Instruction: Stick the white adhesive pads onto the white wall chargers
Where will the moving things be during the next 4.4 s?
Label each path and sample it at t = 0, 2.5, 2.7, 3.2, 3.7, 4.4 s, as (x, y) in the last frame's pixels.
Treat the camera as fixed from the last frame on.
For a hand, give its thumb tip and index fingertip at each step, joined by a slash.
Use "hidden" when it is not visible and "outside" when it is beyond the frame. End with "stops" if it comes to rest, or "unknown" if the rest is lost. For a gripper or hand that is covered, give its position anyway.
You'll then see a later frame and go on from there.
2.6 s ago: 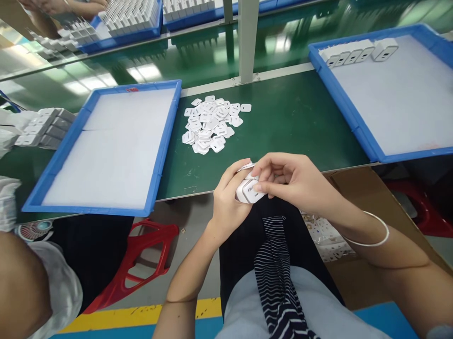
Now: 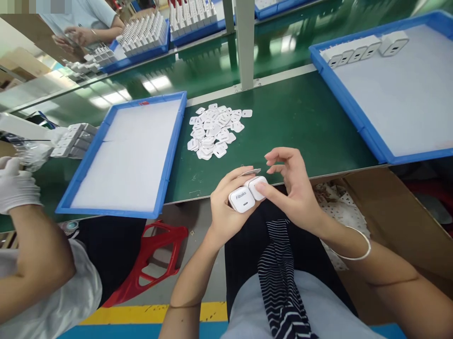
pair of white wall chargers: (248, 194) (134, 190) stops
pair of white wall chargers: hidden outside (366, 121) (258, 175) (256, 183) (258, 192)
small stack of white adhesive pads: (251, 172) hidden (239, 152) (245, 161) (253, 164) (254, 172)
right hand: (257, 185)/(267, 161) outside (351, 138)/(387, 113) (256, 188)/(262, 175) (255, 164)/(265, 169) (273, 162)/(285, 170)

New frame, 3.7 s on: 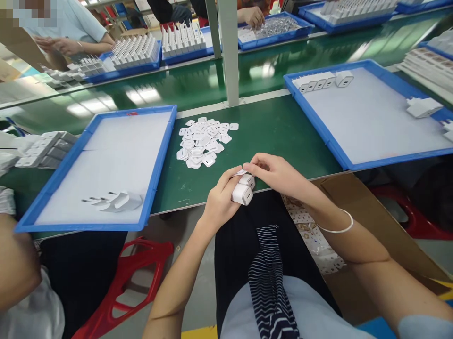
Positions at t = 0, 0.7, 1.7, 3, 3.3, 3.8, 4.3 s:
white adhesive pad: hidden (261, 171) (259, 175) (250, 184) (246, 182) (245, 181) (251, 193)
left hand: (240, 190)/(247, 176) (245, 198)/(248, 184) (248, 192)/(243, 176) (251, 194)/(246, 176) (251, 193)/(244, 177) (249, 192)/(243, 177) (248, 197)/(248, 182)
right hand: (242, 172)/(251, 178) (258, 171)/(269, 177) (258, 174)/(256, 170) (247, 181)/(254, 183) (244, 181)/(253, 180) (236, 186)/(254, 183) (244, 173)/(249, 175)

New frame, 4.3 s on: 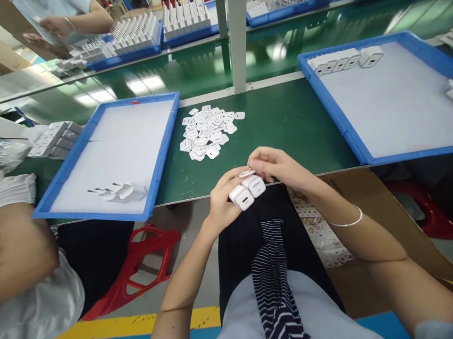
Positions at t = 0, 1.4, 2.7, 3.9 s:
pair of white wall chargers: (246, 192) (242, 183) (239, 185) (240, 188)
small stack of white adhesive pads: (246, 173) (237, 167) (238, 170) (240, 171)
white adhesive pad: (256, 186) (251, 174) (249, 177) (253, 178)
white adhesive pad: hidden (249, 189) (239, 192) (237, 195)
left hand: (252, 191)/(252, 176) (251, 185)/(244, 170) (250, 186)/(244, 172) (256, 191)/(249, 175)
right hand: (248, 166)/(254, 168) (254, 193)/(263, 187) (244, 190)/(253, 187) (245, 202)/(231, 185)

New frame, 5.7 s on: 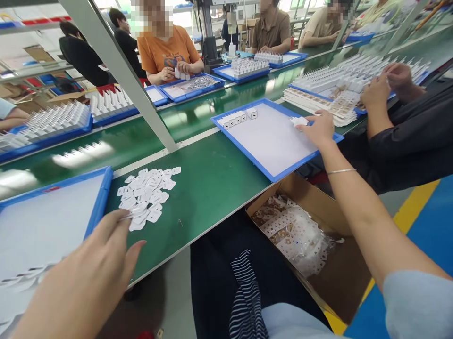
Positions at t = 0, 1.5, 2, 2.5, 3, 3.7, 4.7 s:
pair of white wall chargers: (314, 122) (201, 243) (191, 246) (183, 252) (181, 256) (184, 260) (193, 258)
small stack of white adhesive pads: (134, 213) (192, 226) (184, 226) (175, 229) (169, 235) (171, 240) (187, 238)
white adhesive pad: hidden (200, 228) (210, 211) (217, 196) (187, 246) (191, 244) (198, 245)
left hand: (141, 237)/(131, 227) (202, 243)/(205, 229) (203, 243)/(192, 229) (200, 245)/(183, 231) (191, 247)/(177, 234) (190, 250)/(180, 239) (205, 252)/(194, 238)
right hand: (301, 127)/(305, 121) (197, 231)/(205, 226) (206, 212)/(210, 210) (217, 197)/(220, 201) (194, 244)/(188, 234) (193, 245)/(202, 230) (189, 250)/(188, 229)

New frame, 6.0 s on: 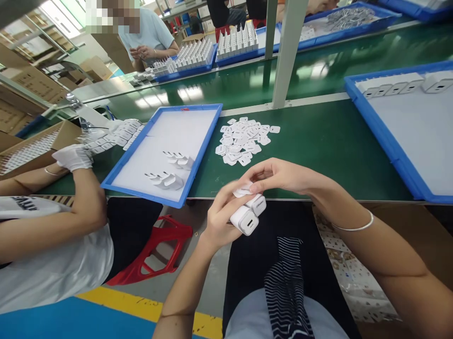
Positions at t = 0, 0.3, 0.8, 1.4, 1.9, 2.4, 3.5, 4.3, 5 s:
pair of white wall chargers: (248, 214) (253, 217) (258, 225) (250, 199) (257, 200) (259, 201) (265, 203) (210, 143) (201, 141)
small stack of white adhesive pads: (241, 193) (249, 194) (253, 197) (246, 178) (252, 177) (255, 180) (262, 179) hidden hidden
white adhesive pad: (258, 204) (263, 209) (268, 215) (259, 190) (265, 186) (267, 188) (275, 192) hidden hidden
white adhesive pad: hidden (249, 182) (256, 181) (279, 171) (264, 203) (262, 204) (263, 208) hidden hidden
left hand: (255, 209)/(258, 195) (259, 212)/(262, 199) (263, 222)/(267, 206) (256, 195)/(255, 182) (266, 197)/(263, 181) (268, 200)/(265, 183) (278, 204)/(274, 185) (215, 143)/(210, 145) unknown
right hand: (247, 191)/(239, 190) (250, 190)/(248, 188) (254, 181)/(255, 181) (284, 169)/(285, 174) (266, 203)/(277, 208) (261, 209)/(280, 211) (264, 204)/(285, 188) (304, 192)/(313, 165) outside

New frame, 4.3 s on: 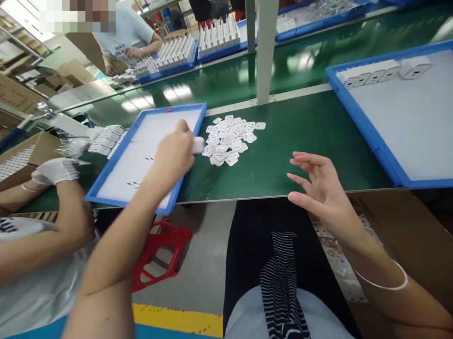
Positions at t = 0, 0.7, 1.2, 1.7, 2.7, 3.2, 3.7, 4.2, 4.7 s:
pair of white wall chargers: (196, 145) (186, 144) (175, 143) stops
pair of white wall chargers: hidden outside (361, 141) (265, 196) (252, 202) (255, 204) (257, 208) (258, 208) (256, 203)
small stack of white adhesive pads: hidden hidden (293, 137) (262, 178) (249, 184) (248, 184) (247, 184) (248, 185) (252, 183)
right hand: (287, 192)/(295, 163) outside (355, 157)/(373, 137) (274, 183)/(268, 183) (277, 196)/(282, 195) (272, 196)/(276, 197) (270, 197)/(277, 197) (268, 199)/(278, 197) (265, 198)/(279, 193)

